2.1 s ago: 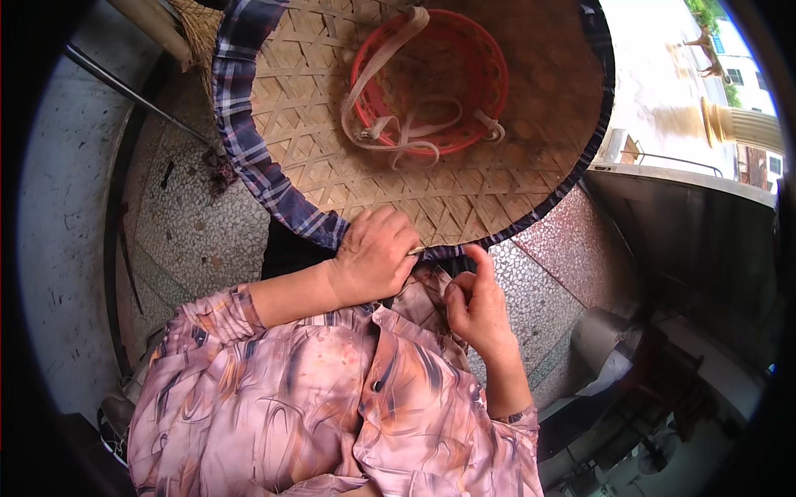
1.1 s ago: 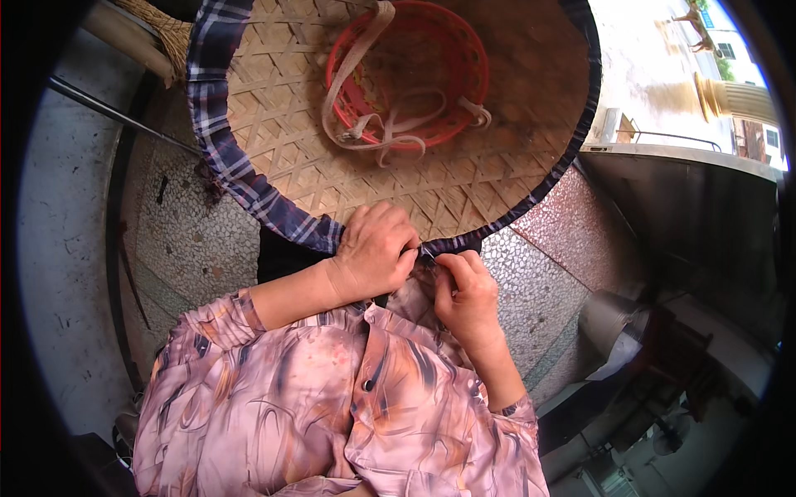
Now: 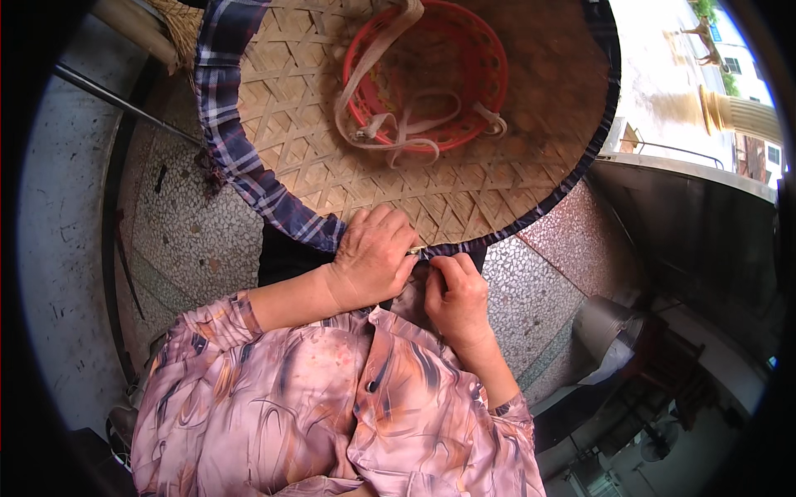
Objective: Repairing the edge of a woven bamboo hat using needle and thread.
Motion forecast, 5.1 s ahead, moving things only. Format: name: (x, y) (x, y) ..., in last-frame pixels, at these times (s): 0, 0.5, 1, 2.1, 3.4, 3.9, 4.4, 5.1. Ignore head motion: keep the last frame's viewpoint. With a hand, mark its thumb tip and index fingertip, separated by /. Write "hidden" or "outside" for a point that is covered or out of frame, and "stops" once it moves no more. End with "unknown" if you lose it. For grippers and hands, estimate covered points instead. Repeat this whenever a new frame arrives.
woven bamboo hat with plaid trim: (410, 97) (422, 87) (412, 97) (416, 103) (411, 75) (426, 63) (436, 51) (430, 51)
left hand: (411, 258)/(412, 246) (418, 245)/(420, 231) (398, 264)/(405, 243) (382, 278)/(390, 266) (342, 275)/(350, 259) (415, 262)/(422, 235) (483, 262)/(462, 261) (480, 169)/(447, 178)
right hand: (436, 271)/(435, 263) (446, 257)/(443, 246) (433, 268)/(429, 261) (415, 270)/(418, 266) unknown

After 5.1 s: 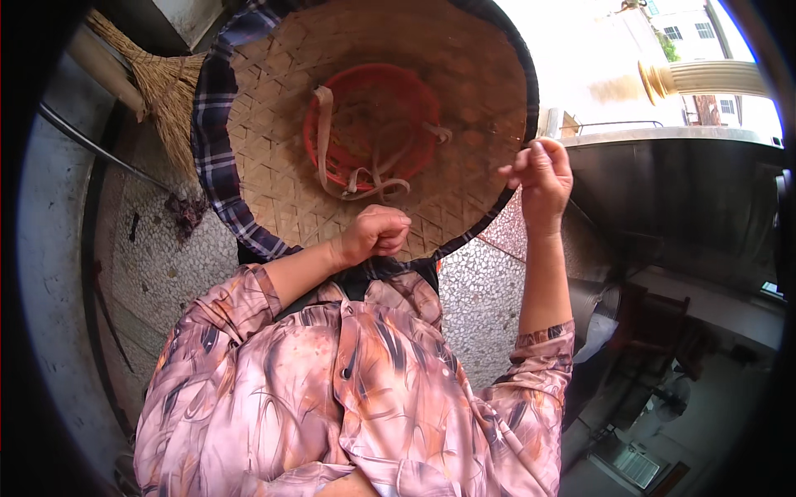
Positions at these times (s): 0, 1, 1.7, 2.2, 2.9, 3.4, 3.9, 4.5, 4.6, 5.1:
sewing needle: hidden (395, 235) (408, 223) (420, 203) (416, 209) (390, 218) (383, 216) hidden hidden hidden
left hand: (401, 218)/(382, 233) (344, 226)/(327, 243) (349, 202)/(331, 227) (351, 197)/(332, 225) (354, 185)/(335, 219) (337, 196)/(322, 229) (324, 202)/(310, 235) (339, 198)/(324, 231) (341, 201)/(326, 233) (349, 213)/(335, 239)
right hand: (536, 147)/(532, 142) (391, 276)/(390, 264) (412, 252)/(408, 249) (415, 238)/(412, 229) (415, 240)/(411, 232) (392, 250)/(390, 244) (393, 245)/(385, 238) (392, 253)/(389, 245) (397, 244)/(398, 235) (451, 253)/(446, 246)

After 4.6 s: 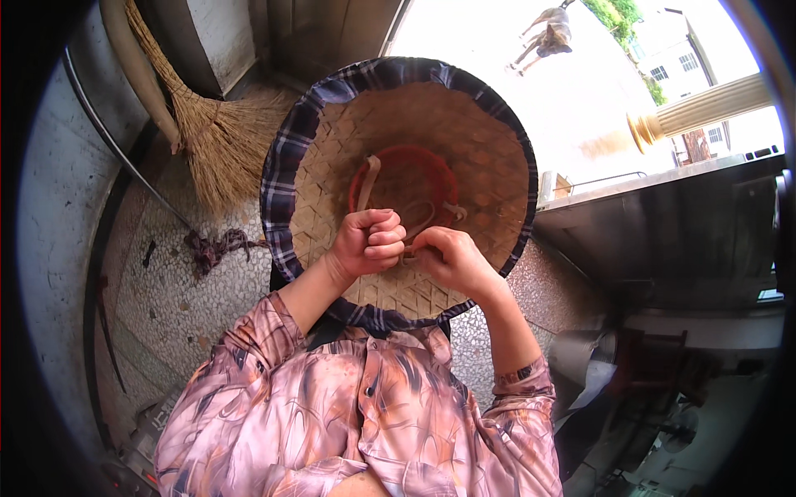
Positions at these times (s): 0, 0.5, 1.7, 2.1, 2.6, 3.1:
thin reddish thread: hidden (508, 308) (519, 296) (524, 291) (530, 298) hidden
left hand: (387, 209)/(370, 231) (391, 219)/(374, 240) (377, 180)/(365, 210) (370, 169)/(358, 201) (353, 170)/(341, 203) (340, 242)/(330, 268)
right hand: (421, 253)/(423, 248) (462, 262)/(459, 255) (405, 262)/(402, 265) (417, 269)/(414, 274) (427, 276)/(423, 281) (386, 313)/(380, 312)

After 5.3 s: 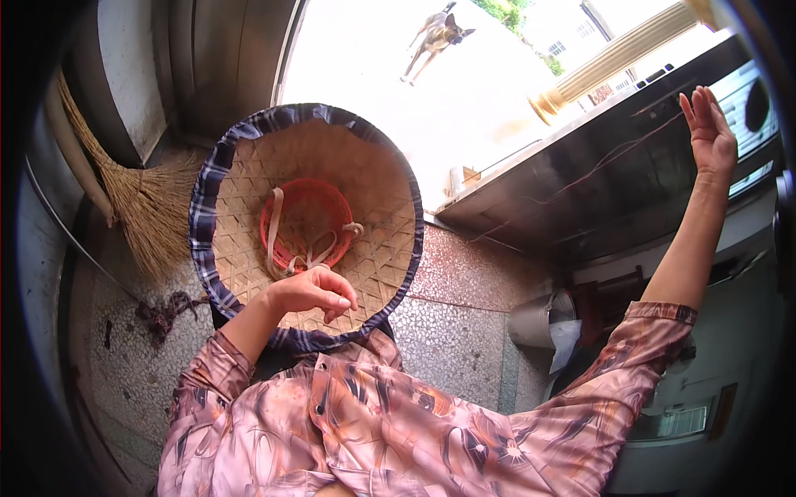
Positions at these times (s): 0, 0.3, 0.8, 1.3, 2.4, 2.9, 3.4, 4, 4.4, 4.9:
thin reddish thread: (553, 196) (552, 176) (545, 186) (509, 211) (295, 259) hidden hidden hidden hidden (305, 249)
left hand: (346, 304)/(353, 309) (339, 294)/(344, 298) (340, 294)/(344, 298) (344, 300)/(352, 305) (252, 232)/(264, 226) (249, 228)/(259, 221) (258, 218)/(267, 210) (258, 219)/(268, 212) (257, 221)/(266, 216) (289, 234)/(297, 229)

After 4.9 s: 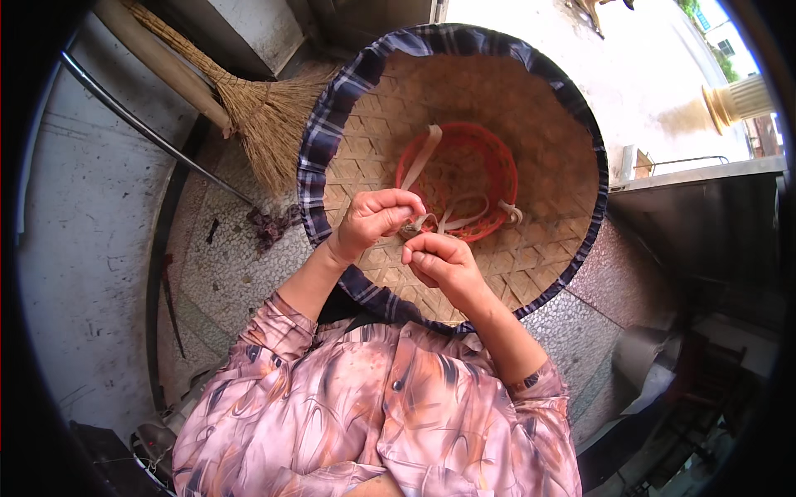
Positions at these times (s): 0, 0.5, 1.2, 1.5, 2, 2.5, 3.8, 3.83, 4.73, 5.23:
sewing needle: (419, 224) (409, 242) (380, 239) (388, 249) (371, 256) (355, 254) hidden hidden hidden hidden
thin reddish thread: (415, 237) (429, 296) (398, 254) (408, 261) (390, 268) (364, 262) (368, 247) (369, 247) (380, 246) (381, 245)
left hand: (402, 208)/(416, 205) (392, 258)/(373, 264) (357, 226)/(363, 247) (360, 223)/(367, 245) (351, 229)/(359, 248) (333, 221)/(341, 238) (348, 211)/(348, 229) (348, 211)/(348, 229) (354, 207)/(359, 222) (352, 204)/(353, 221)
right hand: (410, 256)/(402, 260) (446, 274)/(435, 280) (421, 265)/(414, 250) (432, 277)/(428, 265) (410, 282)/(409, 275) (382, 271)/(377, 264) (384, 264)/(382, 260) (385, 263)/(383, 259) (390, 259)/(390, 252) (396, 259)/(395, 254)

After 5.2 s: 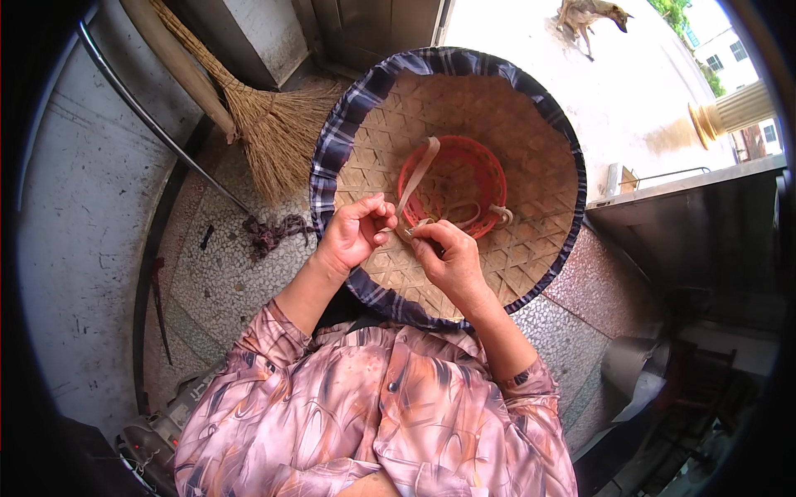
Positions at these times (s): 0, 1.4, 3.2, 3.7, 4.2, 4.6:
thin reddish thread: (403, 230) hidden (676, 289) (772, 270) hidden (756, 319)
left hand: (375, 195)/(376, 211) (339, 242)/(359, 242) (420, 324)/(433, 311) (455, 354)/(469, 333) (530, 352)/(526, 355) (535, 332)/(546, 336)

